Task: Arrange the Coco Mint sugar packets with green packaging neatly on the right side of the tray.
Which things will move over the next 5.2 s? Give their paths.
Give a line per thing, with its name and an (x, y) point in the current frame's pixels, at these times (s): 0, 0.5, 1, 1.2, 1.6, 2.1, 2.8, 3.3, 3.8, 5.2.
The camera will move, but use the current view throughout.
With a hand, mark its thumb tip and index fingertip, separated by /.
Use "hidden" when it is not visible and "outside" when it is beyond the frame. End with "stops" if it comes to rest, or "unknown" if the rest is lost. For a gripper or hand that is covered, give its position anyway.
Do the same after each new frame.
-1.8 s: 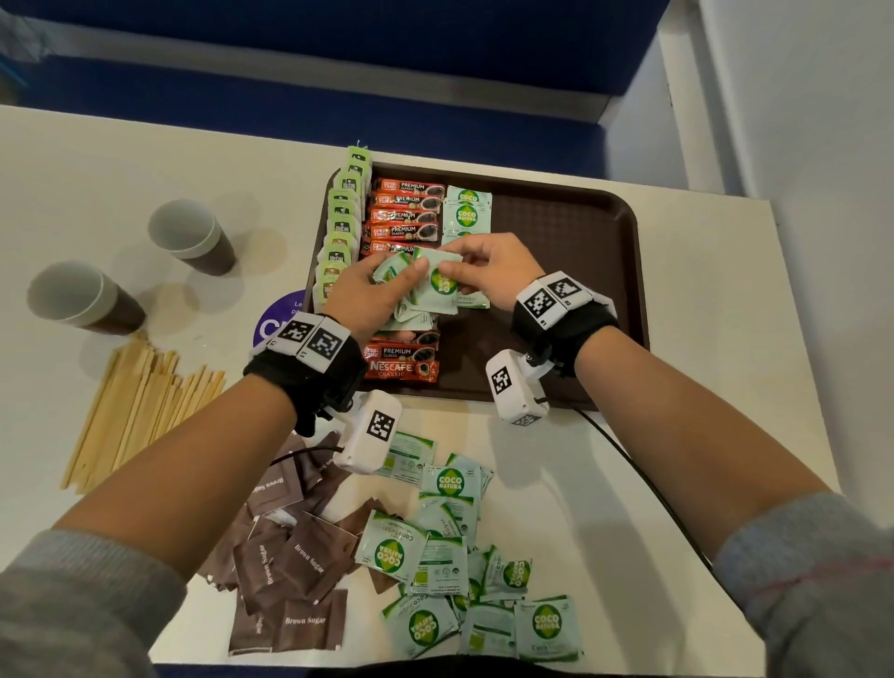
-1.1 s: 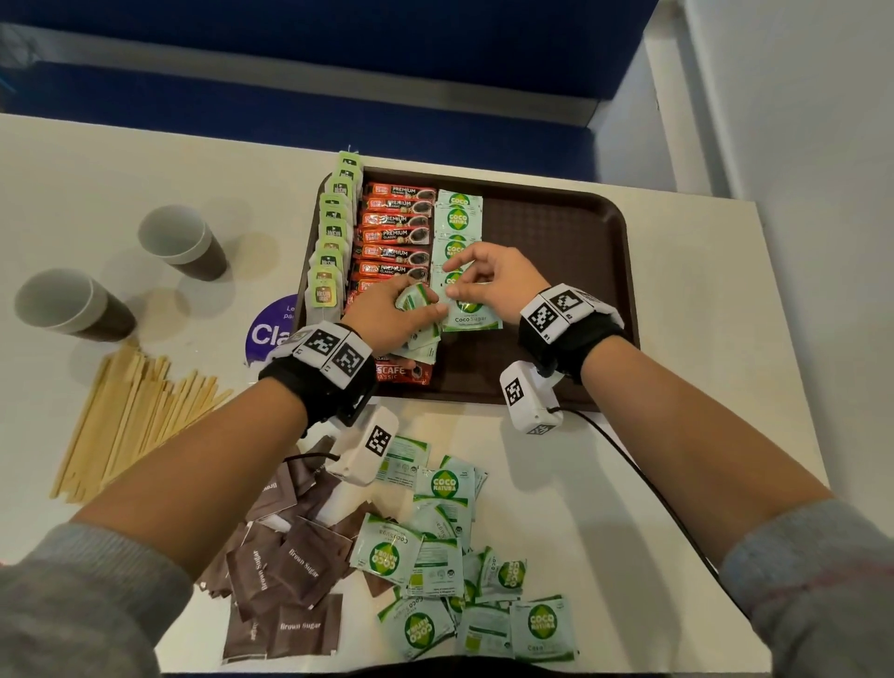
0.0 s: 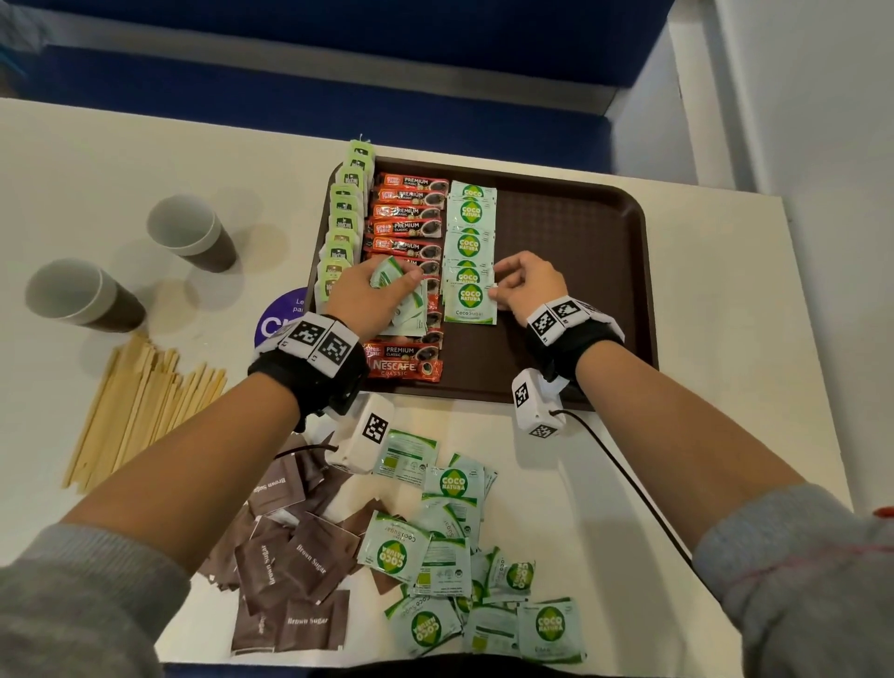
first bunch of green Coco sugar packets: (402, 295) (410, 296) (423, 299) (415, 300) (419, 300) (445, 312) (426, 307) (416, 297) (414, 297) (417, 307)
green Coco sugar packet: hidden hidden (439, 283) (452, 274) (466, 263) (459, 262) (453, 286) (486, 280) (474, 323) (471, 312)
left hand: (421, 270)/(420, 274) (427, 271)/(426, 273) (435, 292)/(444, 255) (428, 292)/(428, 240) (434, 281)/(434, 272) (461, 286)/(451, 262) (440, 274)/(436, 270) (429, 270)/(428, 268) (427, 268)/(426, 269) (432, 289)/(435, 267)
right hand: (488, 291)/(494, 274) (481, 264)/(492, 258) (449, 279)/(444, 271) (468, 263)/(466, 254) (485, 243)/(484, 224) (453, 260)/(446, 235) (458, 296)/(468, 285) (493, 273)/(499, 255) (481, 324)/(493, 312) (466, 280)/(466, 269)

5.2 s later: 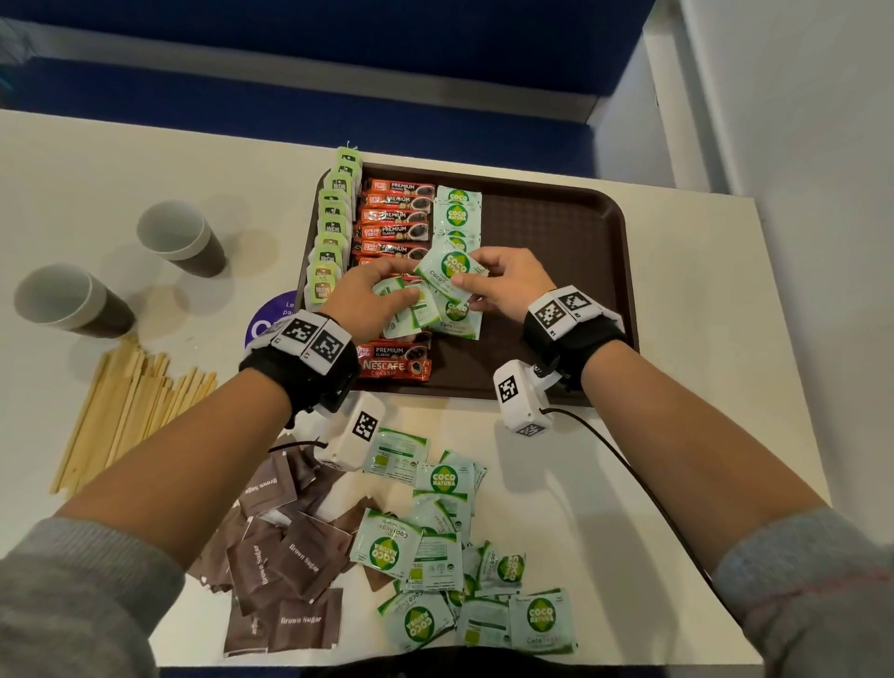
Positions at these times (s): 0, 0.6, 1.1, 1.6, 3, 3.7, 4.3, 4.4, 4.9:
green Coco sugar packet: (453, 270) (464, 320) stops
green Coco sugar packet: hidden hidden hidden hidden (438, 306) (459, 329) (456, 339) stops
left hand: (419, 289)/(422, 268) (404, 275)/(409, 272) (407, 275)/(409, 272) (414, 279)/(414, 274) (443, 300)/(435, 301) (434, 285)/(430, 287) (424, 282)/(422, 284) (422, 286)/(422, 286) (404, 278)/(418, 264)
right hand: (452, 280)/(452, 270) (479, 322)/(474, 306) (475, 329)/(481, 311) (475, 324)/(486, 306) (436, 277)/(434, 257) (477, 328)/(488, 338) (474, 332)/(486, 343) (474, 332)/(489, 341) (473, 310)/(492, 325)

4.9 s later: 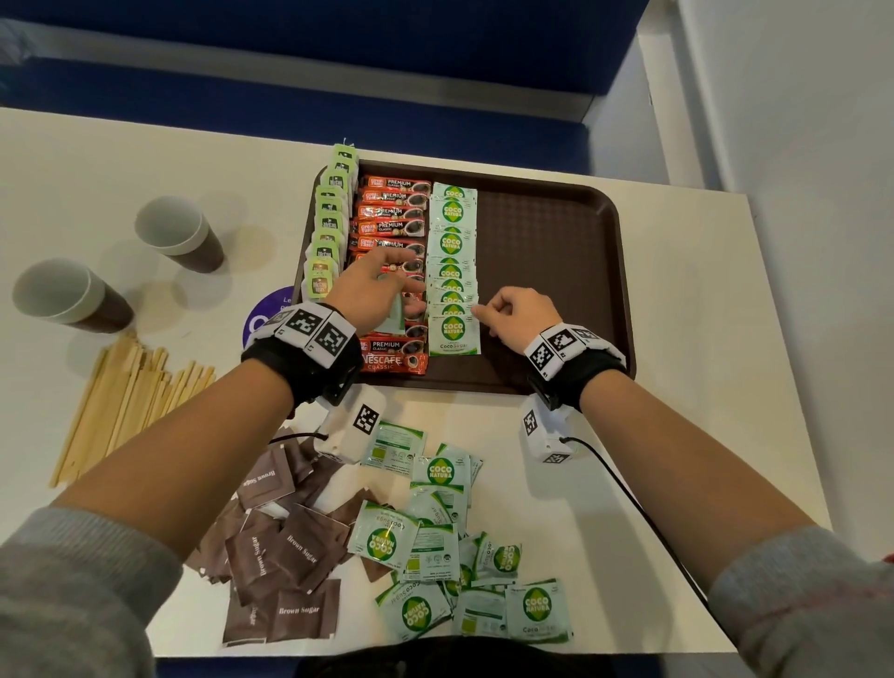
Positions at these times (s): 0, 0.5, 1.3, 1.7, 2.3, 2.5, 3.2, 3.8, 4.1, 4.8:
green Coco sugar packet: (393, 313) (433, 277) (450, 274) (439, 295) (462, 344) stops
second bunch of green Coco sugar packets: (429, 493) (429, 493) (429, 493) (429, 493) (429, 493) (429, 493) (429, 493) (429, 493) (426, 482) (451, 384)
left hand: (401, 272)/(414, 259) (438, 270)/(433, 262) (443, 244)/(444, 284) (427, 292)/(435, 292) (436, 310)/(437, 310) (436, 319)/(435, 307) (438, 371)/(436, 358) (409, 472)/(414, 413) (410, 453)/(394, 413) (418, 342)/(442, 359)
right hand: (469, 304)/(487, 319) (428, 285)/(426, 279) (445, 280)/(444, 270) (452, 261)/(450, 242) (467, 333)/(476, 328) (470, 340)/(472, 330) (455, 338)/(472, 325) (428, 532)/(444, 439) (432, 512)/(450, 437) (458, 386)/(461, 355)

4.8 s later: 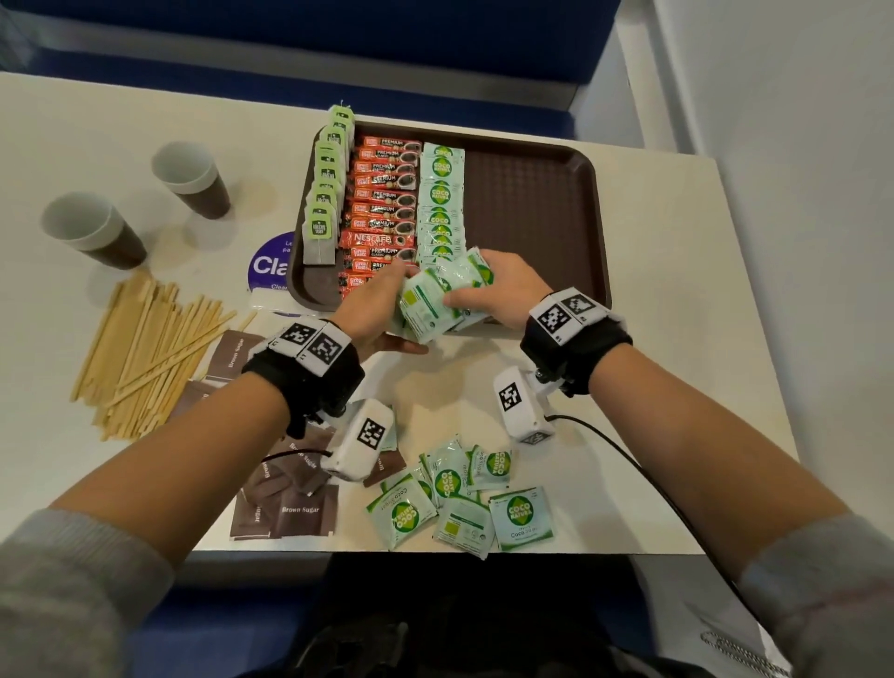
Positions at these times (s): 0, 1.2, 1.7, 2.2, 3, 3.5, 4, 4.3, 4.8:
second bunch of green Coco sugar packets: (439, 296) (408, 245) (413, 253) (413, 260) (381, 241) (386, 244) (412, 210) (424, 199) (415, 185)
green Coco sugar packet: hidden (405, 220) (412, 222) (430, 212) (444, 292) stops
green Coco sugar packet: hidden hidden hidden hidden hidden hidden (435, 202) (445, 190) (470, 156)
left hand: (408, 261)/(431, 280) (427, 236)/(419, 206) (435, 251)/(424, 210) (430, 243)/(425, 224) (407, 222)/(393, 214) (408, 233)/(400, 219) (426, 202)/(422, 177) (440, 194)/(442, 168) (430, 173)/(420, 158)
right hand: (445, 301)/(448, 275) (439, 221)/(437, 215) (418, 222)/(441, 219) (431, 214)/(432, 193) (458, 291)/(463, 278) (457, 268)/(473, 259) (441, 190)/(435, 206) (444, 180)/(441, 185) (495, 151)/(494, 154)

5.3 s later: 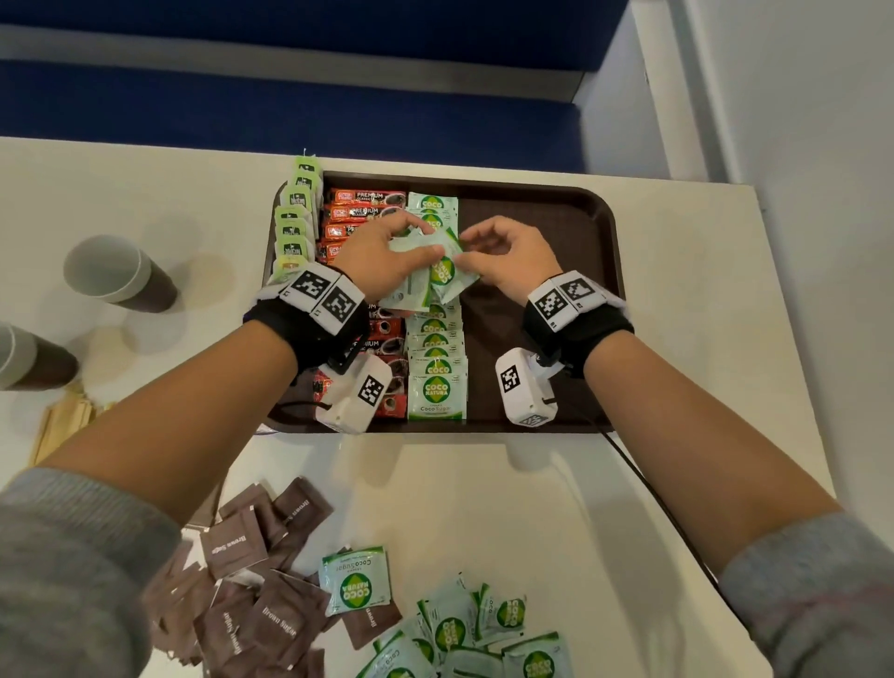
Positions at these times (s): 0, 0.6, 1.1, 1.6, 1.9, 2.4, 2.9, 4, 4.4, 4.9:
second bunch of green Coco sugar packets: (411, 274) (416, 254) (413, 247) (412, 246) (417, 241) (414, 233) (414, 242) (406, 239) stops
green Coco sugar packet: (447, 268) (500, 220) (486, 211) (481, 212) (482, 213) (482, 216) (483, 219) (483, 219) hidden hidden
green Coco sugar packet: hidden hidden hidden hidden hidden hidden (444, 177) (469, 190) (488, 214) (482, 213)
left hand: (445, 245)/(437, 234) (439, 226)/(428, 215) (431, 221)/(422, 210) (439, 219)/(428, 208) (443, 231)/(427, 198) (431, 223)/(413, 186) (427, 229)/(412, 206) (425, 223)/(409, 199) (418, 226)/(403, 206) (421, 229)/(406, 208)
right hand: (453, 258)/(459, 239) (504, 221)/(518, 213) (488, 213)/(510, 205) (487, 205)/(510, 205) (434, 197)/(436, 214) (439, 240)/(442, 207) (466, 195)/(460, 181) (491, 203)/(499, 174) (506, 225)/(519, 204) (500, 223)/(514, 205)

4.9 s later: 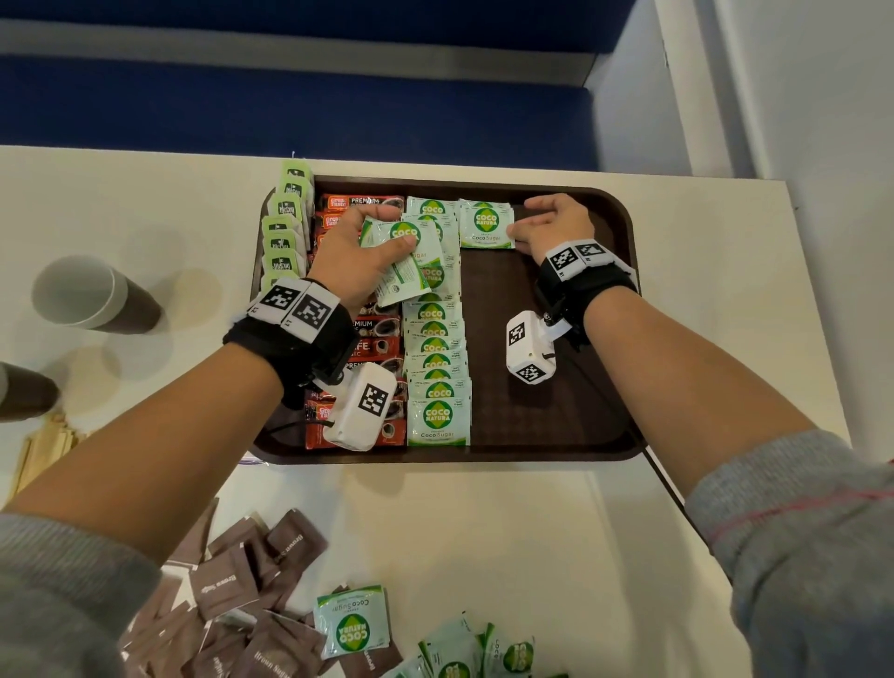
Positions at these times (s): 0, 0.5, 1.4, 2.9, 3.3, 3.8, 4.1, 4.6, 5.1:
second bunch of green Coco sugar packets: (402, 259) (409, 260) (396, 265) (393, 246) (406, 252) (392, 243) (396, 251) (401, 255) (404, 253)
green Coco sugar packet: (408, 239) (414, 239) (500, 245) hidden (487, 261) stops
green Coco sugar packet: hidden hidden hidden (416, 267) (455, 217) (440, 245) (498, 227) (493, 254) (489, 251)
left hand: (419, 241)/(402, 219) (427, 243)/(409, 212) (426, 248)/(405, 219) (409, 230)/(388, 206) (406, 186)/(408, 203) (431, 239)/(410, 215) (412, 233)/(412, 217) (415, 244)/(414, 224) (420, 254)/(413, 235)
right hand: (507, 229)/(521, 208) (473, 192)/(476, 208) (512, 244)/(513, 235) (414, 275)/(420, 242) (454, 219)/(446, 203) (456, 225)/(456, 187) (525, 219)/(523, 196) (511, 247)/(514, 231) (509, 244)/(516, 229)

